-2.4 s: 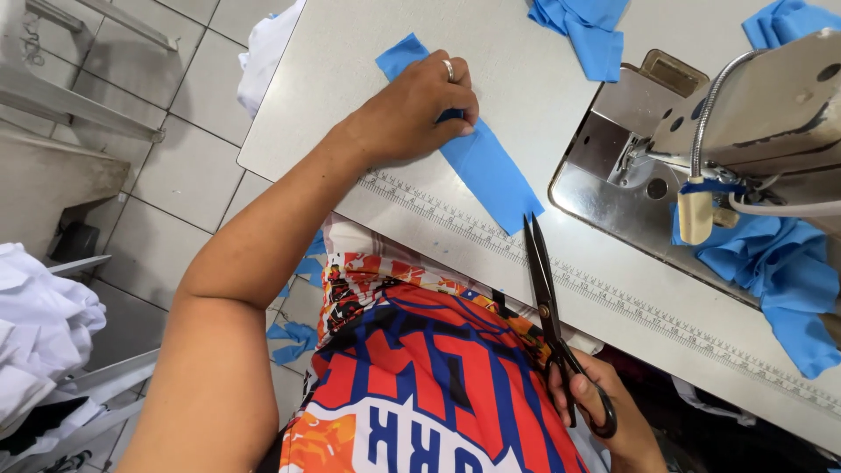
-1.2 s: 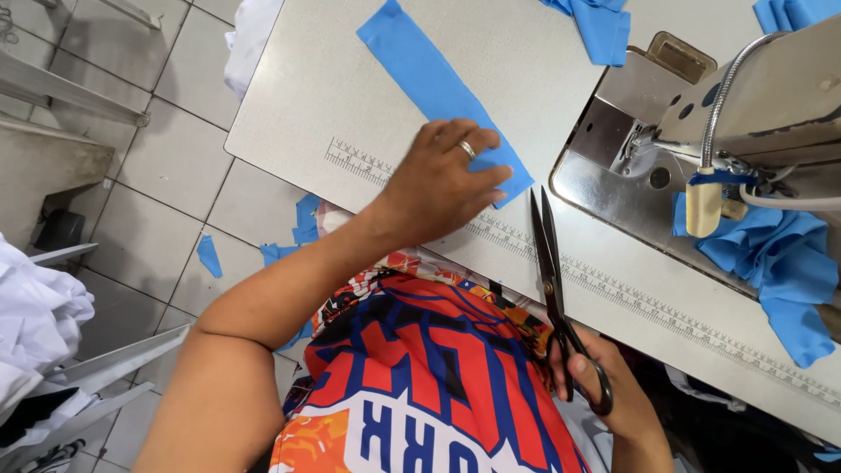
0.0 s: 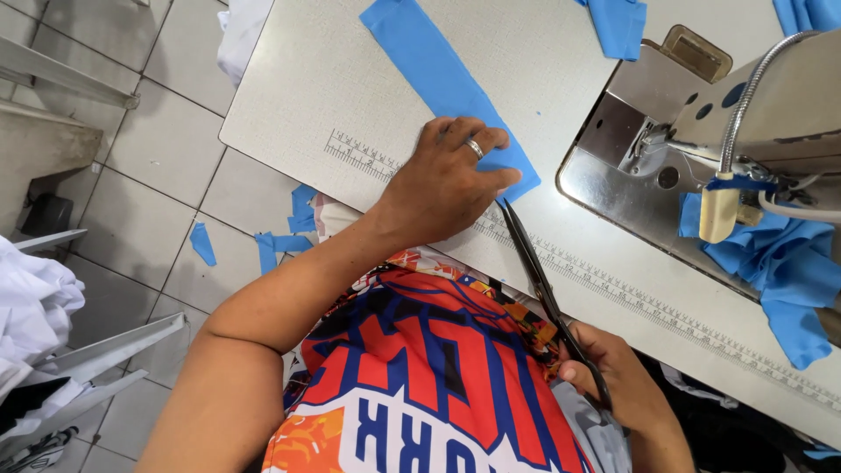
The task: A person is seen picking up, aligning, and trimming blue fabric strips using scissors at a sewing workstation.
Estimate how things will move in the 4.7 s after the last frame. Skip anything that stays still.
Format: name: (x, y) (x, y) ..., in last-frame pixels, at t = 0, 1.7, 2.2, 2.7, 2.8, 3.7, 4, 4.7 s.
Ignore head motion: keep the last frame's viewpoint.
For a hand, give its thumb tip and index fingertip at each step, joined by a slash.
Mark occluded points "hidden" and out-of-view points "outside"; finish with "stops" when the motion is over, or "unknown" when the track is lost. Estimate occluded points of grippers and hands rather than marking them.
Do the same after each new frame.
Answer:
black scissors: (548, 305) hidden hidden (687, 302) (687, 307) (716, 356) (651, 349) (656, 343)
blue fabric strip: (451, 95) hidden hidden (653, 229) (657, 223) hidden hidden hidden
blue fabric strip: hidden hidden hidden hidden hidden outside outside (543, 167)
left hand: (491, 174)/(503, 181) outside unknown

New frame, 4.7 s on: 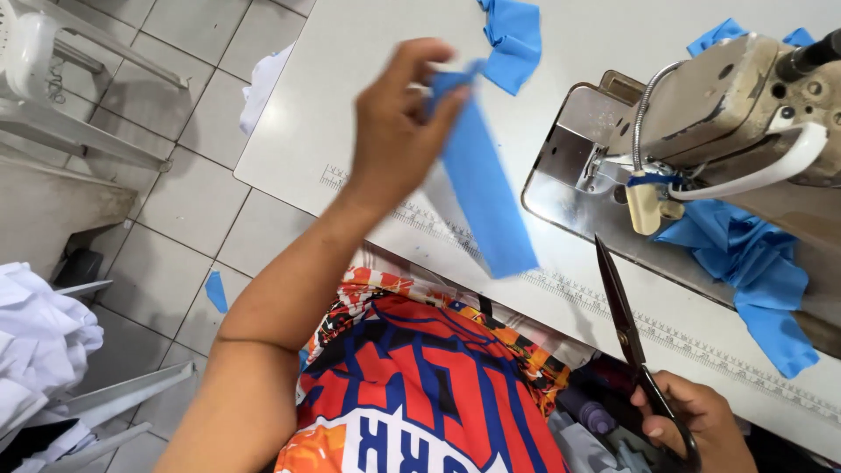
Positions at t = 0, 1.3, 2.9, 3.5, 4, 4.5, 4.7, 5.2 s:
black scissors: (632, 352) (521, 330) (562, 348) (724, 401) (622, 355) (610, 358) (577, 357) (547, 319)
blue fabric strip: (482, 177) (386, 148) (495, 178) hidden hidden hidden hidden hidden
blue fabric strip: (513, 46) (513, 46) (513, 46) (525, 49) (536, 155) (489, 172) (454, 162) (435, 155)
left hand: (463, 94)/(455, 66) (441, 212)/(451, 211) (486, 252)/(497, 215) (511, 83)/(508, 93) (572, 44)/(560, 45) (462, 84)/(465, 71) (391, 105)/(387, 81) (494, 221)/(493, 216)
right hand: (642, 413)/(638, 407) (529, 382)/(542, 396) (587, 400)/(586, 414) outside (641, 421)/(639, 419) (634, 416)/(623, 424) (596, 409)/(597, 420) (560, 368)/(550, 384)

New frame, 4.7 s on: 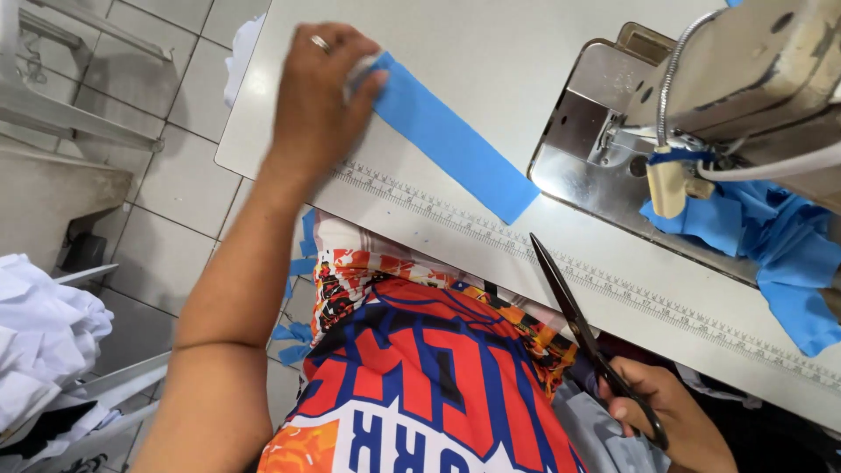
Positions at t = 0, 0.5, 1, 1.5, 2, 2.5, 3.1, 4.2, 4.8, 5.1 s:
black scissors: (587, 342) (556, 304) (563, 302) (561, 318) (573, 314) (597, 348) (781, 317) (628, 336) (576, 342) (551, 347)
blue fabric strip: (453, 138) (432, 131) (431, 132) (429, 133) (430, 133) (437, 133) hidden hidden hidden hidden
blue fabric strip: hidden hidden hidden hidden hidden hidden hidden (551, 205) (434, 156) (431, 147)
left hand: (380, 75)/(374, 47) (499, 202)/(498, 197) (496, 204)/(500, 195) (493, 200)/(495, 196) (492, 195)/(492, 198) (475, 178)/(461, 177) unknown
right hand: (608, 397)/(608, 404) (570, 358)/(559, 370) (561, 357)/(572, 369) (589, 384)/(603, 386) (592, 377)/(614, 378) (627, 417)/(671, 413) (764, 373)/(746, 408) (652, 408)/(635, 400) (598, 400)/(601, 407) (584, 408)/(559, 410)

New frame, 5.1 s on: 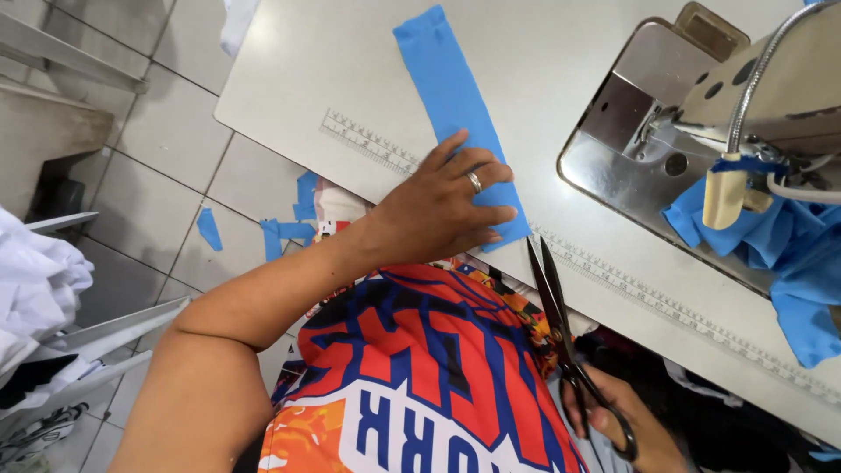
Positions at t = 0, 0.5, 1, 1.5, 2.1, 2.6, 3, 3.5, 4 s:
black scissors: (561, 344) (547, 326) (561, 339) (547, 327) (585, 361) (701, 423) (679, 378) (656, 333) (602, 392)
blue fabric strip: (463, 125) (458, 120) (451, 118) (453, 119) (446, 108) (725, 245) hidden hidden hidden
left hand: (497, 232)/(505, 215) (499, 227)/(507, 210) (498, 211)/(506, 198) (491, 204)/(507, 195) (492, 195)/(508, 165) (688, 296)/(723, 222) (555, 282)/(585, 193) (418, 87)/outside outside
right hand: (594, 411)/(562, 405) (539, 381)/(551, 391) (574, 414)/(574, 412) (565, 395)/(579, 391) (600, 440)/(625, 409) (687, 452)/(688, 467) (709, 465)/(665, 425) (662, 409)/(671, 404) (579, 407)/(593, 406)

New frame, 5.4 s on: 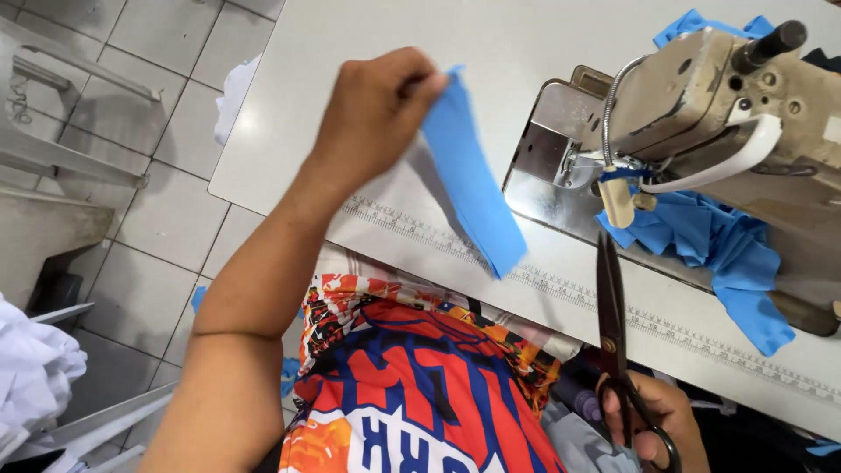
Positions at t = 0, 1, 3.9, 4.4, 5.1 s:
black scissors: (614, 348) (541, 321) hidden hidden (587, 335)
blue fabric strip: (470, 177) (422, 158) hidden hidden hidden
blue fabric strip: hidden hidden outside outside (465, 19)
left hand: (443, 79)/(429, 95) (481, 240)/(490, 223) outside outside (449, 81)/(445, 94)
right hand: (644, 428)/(606, 411) (543, 372)/(554, 384) unknown

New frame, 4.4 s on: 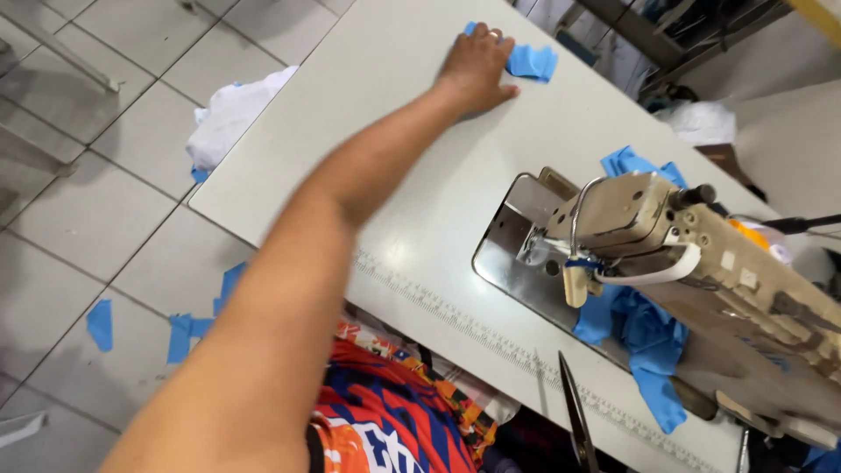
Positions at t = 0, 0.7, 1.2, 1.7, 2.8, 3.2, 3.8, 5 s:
black scissors: hidden (538, 408) (553, 412) (547, 409) (495, 377) (511, 397) (492, 393) outside
blue fabric strip: (523, 59) (487, 120) (464, 319) (438, 219) (412, 208) (413, 208) (411, 210) (561, 306)
left hand: (520, 91)/(511, 53) (458, 161)/(452, 171) (641, 211)/(647, 223) (406, 124)/(415, 124) (460, 290)/(467, 286) (457, 289)/(465, 292) (445, 283)/(461, 293) (564, 376)/(592, 355)

